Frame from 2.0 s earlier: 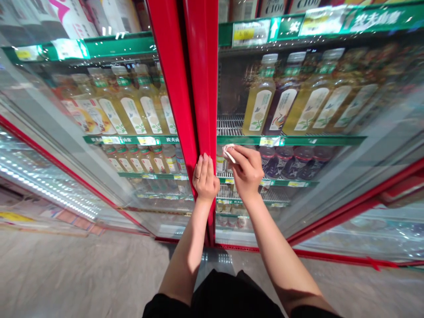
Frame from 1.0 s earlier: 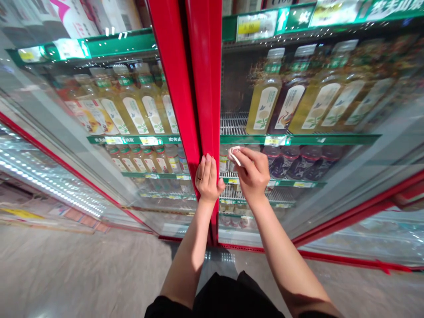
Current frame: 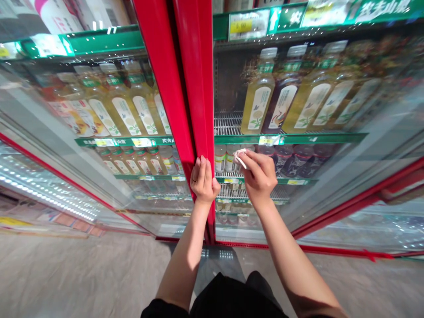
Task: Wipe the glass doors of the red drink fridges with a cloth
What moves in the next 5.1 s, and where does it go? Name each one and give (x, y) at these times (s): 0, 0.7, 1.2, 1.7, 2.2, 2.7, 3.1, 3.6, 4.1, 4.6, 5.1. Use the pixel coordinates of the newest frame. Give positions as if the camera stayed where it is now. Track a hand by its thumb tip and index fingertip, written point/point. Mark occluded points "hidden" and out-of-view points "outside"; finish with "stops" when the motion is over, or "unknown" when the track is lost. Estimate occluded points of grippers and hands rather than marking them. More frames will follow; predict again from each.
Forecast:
small white cloth: (240, 158) (240, 164) (243, 162) (255, 159) (280, 154) (289, 151) (300, 142) (298, 136) (306, 141) (314, 141) (322, 140)
left hand: (214, 180)/(208, 161) (209, 177)/(204, 160) (211, 177)/(206, 159) (240, 183)/(241, 165) (254, 181)/(260, 165) (250, 178)/(255, 163) (253, 178)/(258, 164) (250, 179)/(255, 164) stops
right hand: (246, 164)/(238, 154) (245, 170)/(236, 162) (248, 168)/(242, 159) (261, 166)/(251, 156) (284, 162)/(283, 150) (291, 158)/(291, 145) (301, 150)/(303, 134) (302, 144)/(299, 129) (306, 149)/(306, 134) (315, 148)/(317, 134) (320, 147)/(326, 131)

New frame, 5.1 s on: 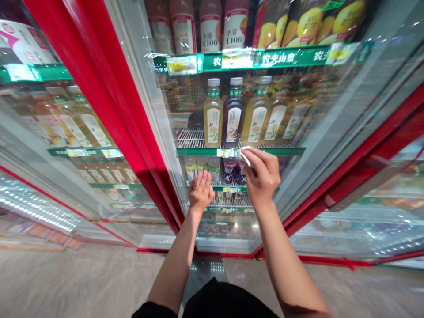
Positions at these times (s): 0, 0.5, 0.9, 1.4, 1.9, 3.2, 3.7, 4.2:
small white cloth: (245, 155) (246, 159) (250, 160) (250, 165) (256, 161) (269, 169) (283, 164) (298, 163)
left hand: (209, 187)/(210, 174) (207, 187)/(208, 174) (206, 186)/(205, 173) (207, 185)/(206, 172) (217, 183)/(222, 170) (228, 175)/(235, 162) stops
right hand: (249, 161)/(242, 149) (251, 164)/(245, 152) (255, 165)/(248, 154) (255, 170)/(250, 161) (261, 165)/(252, 156) (273, 172)/(264, 164) (285, 168)/(279, 160) (302, 167)/(292, 159)

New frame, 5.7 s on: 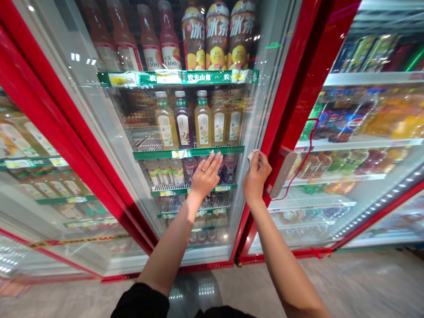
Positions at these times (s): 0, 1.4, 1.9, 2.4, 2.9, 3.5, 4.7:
small white cloth: (253, 156) (260, 151) (258, 158) (259, 157) (243, 166) (244, 172) (242, 159)
left hand: (214, 172)/(222, 158) (213, 172)/(221, 158) (213, 174)/(221, 159) (213, 174)/(221, 159) (214, 177)/(220, 161) (210, 181)/(213, 164) (214, 182)/(214, 165)
right hand: (251, 166)/(253, 148) (259, 167)/(259, 149) (257, 176)/(257, 155) (256, 174)/(258, 153) (242, 175)/(244, 159) (245, 175)/(243, 162) (237, 170)/(233, 158)

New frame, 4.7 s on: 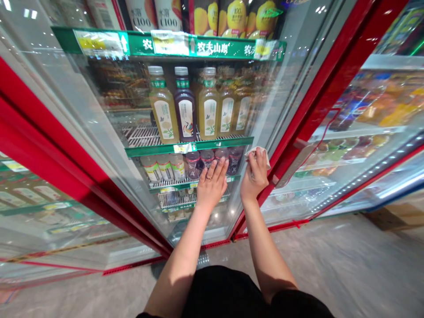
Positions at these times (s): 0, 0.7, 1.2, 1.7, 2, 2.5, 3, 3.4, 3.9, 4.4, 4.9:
small white cloth: (258, 155) (252, 163) (248, 164) (248, 163) (251, 156) (251, 156) (247, 156) (242, 161) (241, 161) (234, 164) (231, 163)
left hand: (223, 178)/(227, 162) (223, 179)/(226, 162) (223, 179)/(227, 162) (223, 179)/(227, 163) (223, 179)/(227, 163) (222, 179)/(227, 163) (208, 180)/(210, 164) (207, 181)/(210, 166) (208, 181)/(210, 166) (207, 182)/(210, 166) (191, 183)/(189, 169)
right hand: (251, 165)/(250, 154) (245, 171)/(241, 160) (241, 172)/(237, 162) (240, 171)/(235, 161) (243, 166)/(240, 154) (244, 166)/(241, 154) (240, 168)/(236, 155) (236, 171)/(231, 158) (235, 171)/(230, 158) (228, 172)/(219, 162) (225, 173)/(217, 162)

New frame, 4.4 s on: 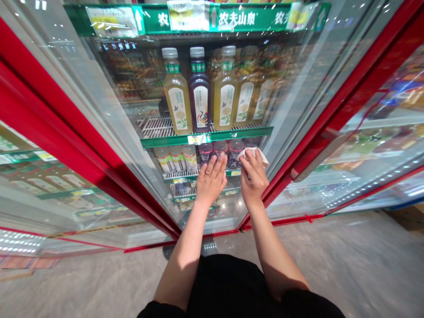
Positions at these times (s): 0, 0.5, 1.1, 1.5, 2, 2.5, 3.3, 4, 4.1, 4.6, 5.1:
small white cloth: (253, 155) (250, 155) (250, 149) (249, 154) (247, 155) (243, 152) (241, 155) (245, 155) (246, 154) (239, 155) (246, 150)
left hand: (222, 174)/(226, 158) (206, 175)/(205, 160) (206, 174)/(204, 160) (206, 174)/(205, 160) (206, 174)/(205, 159) (209, 175)/(206, 160) (211, 175)/(206, 161) stops
right hand: (245, 165)/(237, 154) (242, 166)/(235, 153) (243, 161)/(237, 147) (241, 164)/(234, 150) (239, 164)/(232, 152) (236, 163)/(230, 151) (235, 165)/(229, 156) (232, 167)/(234, 155) (231, 166)/(234, 153) (225, 169)/(227, 155) (229, 163)/(235, 147)

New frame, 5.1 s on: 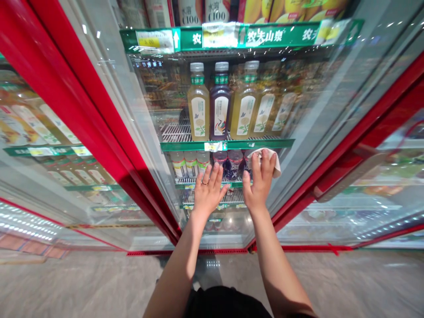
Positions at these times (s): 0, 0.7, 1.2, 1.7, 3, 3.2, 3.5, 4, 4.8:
small white cloth: (265, 160) (257, 167) (249, 160) (251, 164) (246, 160) (244, 168) (244, 161) (242, 161) (242, 169)
left hand: (227, 184)/(221, 168) (226, 183)/(221, 168) (225, 183)/(222, 167) (224, 184)/(221, 167) (213, 185)/(211, 168) stops
right hand: (245, 172)/(254, 156) (242, 179)/(246, 165) (234, 173)/(237, 158) (238, 176)/(239, 162) (230, 174)/(234, 157) (231, 179)/(232, 163) (229, 174)/(232, 158) (228, 176)/(231, 160) (228, 180)/(232, 164)

